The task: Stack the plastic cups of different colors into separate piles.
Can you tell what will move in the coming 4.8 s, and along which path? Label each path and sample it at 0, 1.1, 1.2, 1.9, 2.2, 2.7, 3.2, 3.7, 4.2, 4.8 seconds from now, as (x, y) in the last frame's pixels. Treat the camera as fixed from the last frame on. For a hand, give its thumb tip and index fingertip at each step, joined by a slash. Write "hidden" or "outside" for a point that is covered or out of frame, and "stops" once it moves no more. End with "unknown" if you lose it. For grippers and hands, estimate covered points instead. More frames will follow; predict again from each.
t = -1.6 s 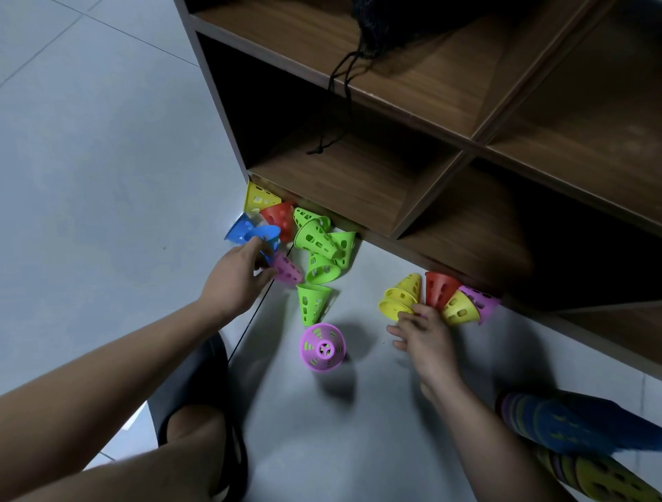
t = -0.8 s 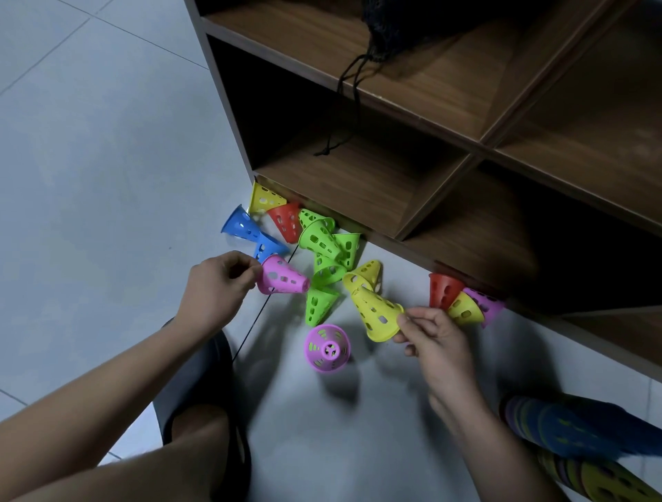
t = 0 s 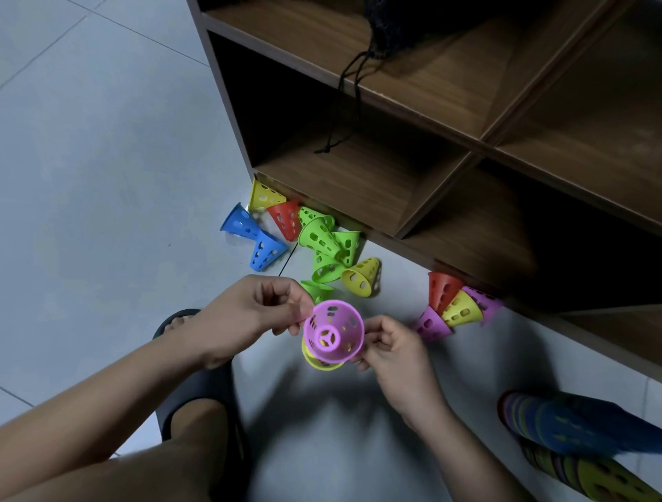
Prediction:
pink plastic cup: (333, 332) (325, 345) (325, 345) (325, 345) (325, 345) hidden hidden hidden hidden hidden
yellow plastic cup: (362, 277) (365, 279) (371, 282) (375, 298) (385, 290) (344, 351) (323, 347) stops
blue plastic cup: (267, 250) (266, 256) (263, 266) (280, 274) (319, 302) (309, 346) hidden hidden hidden hidden
blue plastic cup: (239, 223) (239, 223) (239, 223) (239, 223) (239, 223) (239, 223) (239, 223) (239, 223) (251, 257) (315, 294)
pink plastic cup: (431, 326) (431, 326) (431, 326) (431, 326) (431, 326) (431, 326) (431, 326) (421, 330) (395, 336) (406, 307)
left hand: (308, 309)/(310, 316) (255, 270)/(265, 255) (249, 268)/(262, 259) (257, 262)/(254, 258) (290, 285)/(278, 281) (308, 326)/(304, 319) (281, 303)/(281, 298) (235, 254)/(234, 231) (228, 262)/(232, 259) (284, 285)/(280, 282)
right hand: (358, 345)/(356, 338) (385, 309)/(369, 293) (386, 310)/(372, 297) (405, 302)/(405, 304) (414, 302)/(409, 305) (365, 337)/(359, 345) (390, 340)/(391, 341) (429, 340)/(428, 331) (415, 336)/(414, 328) (401, 320)/(400, 308)

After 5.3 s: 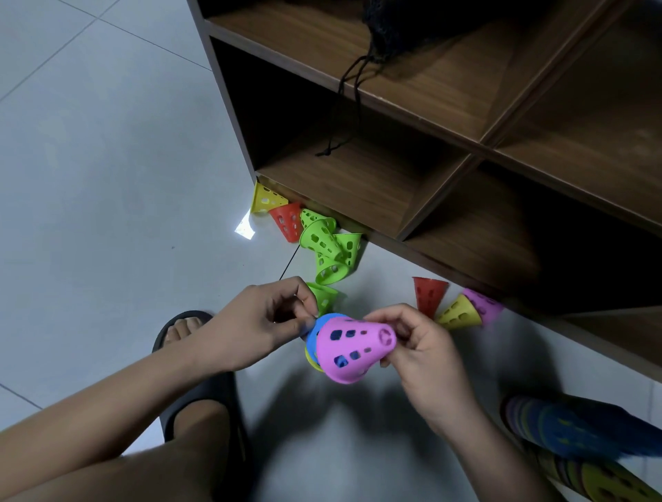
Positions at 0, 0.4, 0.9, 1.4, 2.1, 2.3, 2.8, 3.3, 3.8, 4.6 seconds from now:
pink plastic cup: (352, 348) (329, 349) (329, 349) (329, 349) (329, 349) (329, 349) hidden hidden hidden hidden
green plastic cup: (324, 297) (324, 297) (324, 297) (303, 307) (325, 297) (325, 318) (328, 354) hidden hidden hidden
red plastic cup: (429, 294) (429, 294) (421, 294) (403, 317) (380, 297) (386, 297) (360, 326) (328, 348) stops
yellow plastic cup: (460, 314) (460, 314) (460, 314) (460, 314) (460, 314) (460, 314) (460, 314) (460, 314) (462, 313) (379, 310)
green plastic cup: (321, 240) (321, 240) (321, 240) (321, 240) (321, 240) (321, 240) (321, 240) (321, 240) (321, 240) (309, 261)
left hand: (308, 322)/(310, 315) (310, 314)/(311, 309) (304, 303)/(315, 281) (292, 302)/(288, 300) (292, 288)/(296, 297) (297, 308)/(310, 309) (307, 323)/(309, 333) (303, 281)/(306, 279) (306, 257)/(311, 231) (280, 264)/(284, 260)
right hand: (373, 341)/(368, 327) (385, 330)/(385, 327) (423, 306)/(421, 285) (411, 316)/(413, 316) (407, 300)/(399, 299) (401, 304)/(400, 297) (378, 325)/(376, 320) (382, 343)/(378, 338) (469, 324)/(466, 317) (403, 324)/(399, 313)

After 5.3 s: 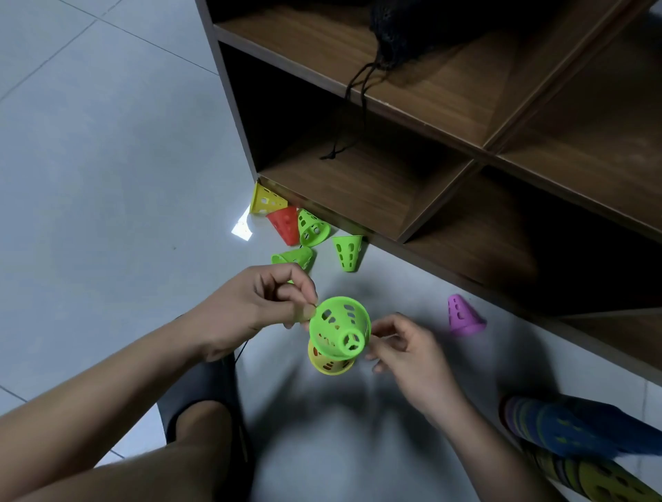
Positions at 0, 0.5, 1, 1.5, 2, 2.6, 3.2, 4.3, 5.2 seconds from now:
green plastic cup: (340, 327) (336, 352) (336, 352) (336, 352) (336, 352) (336, 352) hidden hidden hidden
green plastic cup: (295, 259) (295, 259) (297, 262) (296, 275) (320, 292) (323, 316) (323, 340) hidden hidden
pink plastic cup: (464, 316) (460, 312) (470, 313) (438, 314) (393, 287) (363, 333) (357, 351) (329, 291) (316, 287)
stack of multicolored cups: (330, 361) (330, 361) (330, 361) (330, 361) (330, 361) (330, 361) hidden (327, 300) (322, 298)
left hand: (311, 311)/(310, 303) (299, 321)/(305, 309) (289, 284)/(290, 272) (270, 278)/(271, 272) (286, 284)/(281, 285) (305, 309)/(298, 307) (314, 326)/(314, 322) (309, 275)/(317, 281) (301, 243)/(306, 220)
right hand: (370, 341)/(369, 336) (446, 328)/(445, 318) (466, 336)/(467, 322) (450, 335)/(456, 331) (411, 312)/(413, 304) (384, 344)/(389, 331) (379, 354)/(381, 346) (351, 307)/(341, 292) (356, 253)/(345, 232)

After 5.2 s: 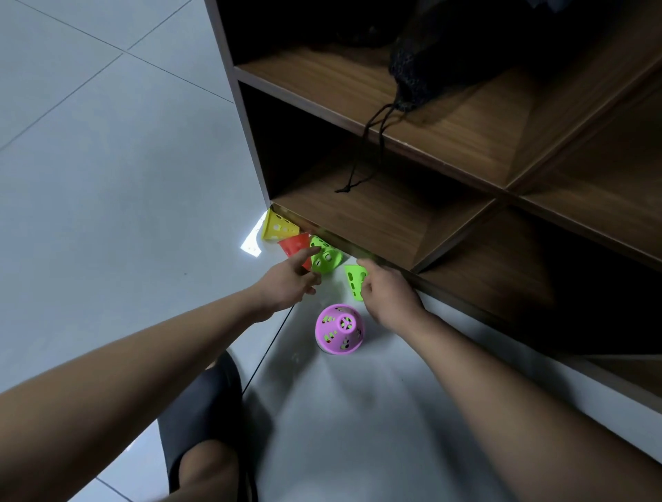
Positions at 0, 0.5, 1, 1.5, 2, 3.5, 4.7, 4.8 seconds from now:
green plastic cup: (356, 281) (369, 308) (373, 310) (390, 280) (346, 327) hidden hidden hidden
green plastic cup: (325, 256) (325, 256) (325, 256) (323, 273) (303, 275) (332, 336) stops
red plastic cup: (296, 246) (296, 246) (296, 246) (296, 246) (296, 246) (294, 251) (355, 303) (350, 319)
yellow plastic cup: (278, 227) (278, 227) (278, 227) (278, 227) (278, 227) (276, 224) (297, 247) (314, 266)
left hand: (315, 273)/(320, 249) (311, 281)/(315, 267) (319, 271)/(330, 252) (306, 266)/(310, 266) (276, 268)/(278, 258) (267, 246)/(271, 231) (263, 256)/(260, 246) (280, 275)/(274, 257)
right hand: (370, 283)/(359, 261) (386, 305)/(389, 309) (391, 310)/(396, 313) (416, 289)/(413, 296) (380, 325)/(374, 340) (308, 247)/(296, 247) (381, 311)/(378, 300) (380, 322)/(377, 312)

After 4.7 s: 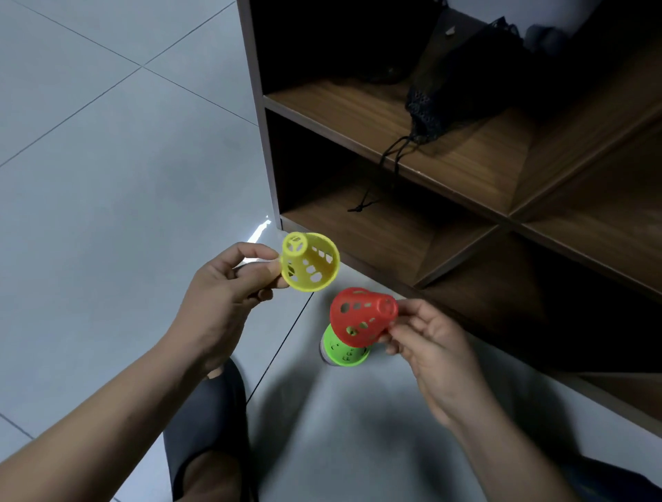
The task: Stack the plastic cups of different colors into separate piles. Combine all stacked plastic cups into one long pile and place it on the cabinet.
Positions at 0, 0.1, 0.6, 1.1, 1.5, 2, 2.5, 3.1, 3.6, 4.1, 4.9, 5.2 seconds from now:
red plastic cup: (362, 317) (357, 331) (350, 363) hidden hidden hidden hidden hidden hidden hidden hidden hidden
yellow plastic cup: (308, 261) (325, 280) (349, 336) (347, 340) (366, 353) (471, 444) (550, 494) outside outside outside outside hidden
stack of multicolored cups: (341, 350) (341, 350) (341, 350) (341, 350) (372, 358) (482, 451) (541, 490) (529, 493) stops
left hand: (279, 270)/(276, 260) (297, 288)/(291, 271) (318, 322)/(324, 311) (332, 308)/(337, 318) (357, 322)/(365, 343) (471, 427)/(476, 431) (537, 462)/(543, 474) outside outside outside outside outside
right hand: (387, 325)/(384, 314) (386, 335)/(383, 326) (381, 347)/(378, 340) (376, 337)/(362, 338) (388, 337)/(367, 345) (485, 436)/(461, 428) (545, 487)/(526, 481) outside outside outside outside outside

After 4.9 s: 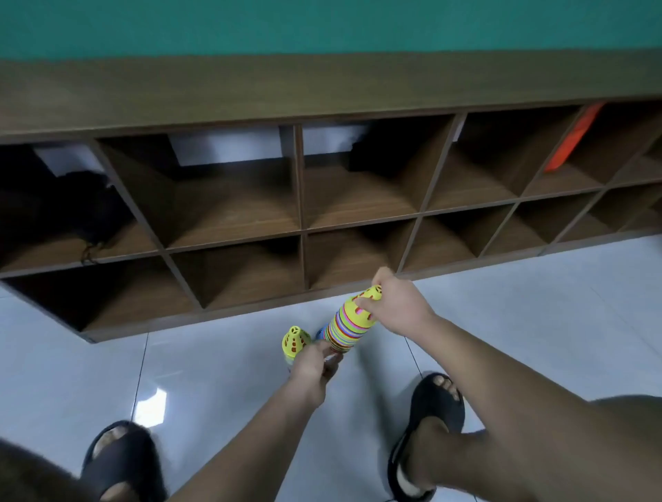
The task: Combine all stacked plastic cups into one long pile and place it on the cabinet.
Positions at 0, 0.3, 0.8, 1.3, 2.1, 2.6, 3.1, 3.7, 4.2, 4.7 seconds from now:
yellow-topped stack of cups: (353, 320) (312, 313) (297, 326) (298, 331) stops
blue-topped stack of cups: (328, 343) (328, 343) (328, 343) (328, 343) (326, 344) (339, 350) (352, 340) (339, 294) (298, 296) (294, 309)
left hand: (335, 350)/(336, 344) (300, 345)/(300, 339) (287, 360)/(290, 353) (298, 368)/(303, 364) (326, 365)/(326, 364) (336, 368)/(334, 361) (348, 359)/(346, 354) (338, 320)/(340, 328) (296, 324)/(298, 338) (310, 332)/(312, 350)
right hand: (355, 299)/(376, 291) (313, 293)/(334, 285) (290, 308)/(310, 298) (294, 294)/(315, 310) (331, 334)/(327, 325) (347, 347)/(342, 334) (369, 338)/(361, 327) (351, 287)/(351, 269) (305, 283)/(303, 265) (284, 304)/(287, 284)

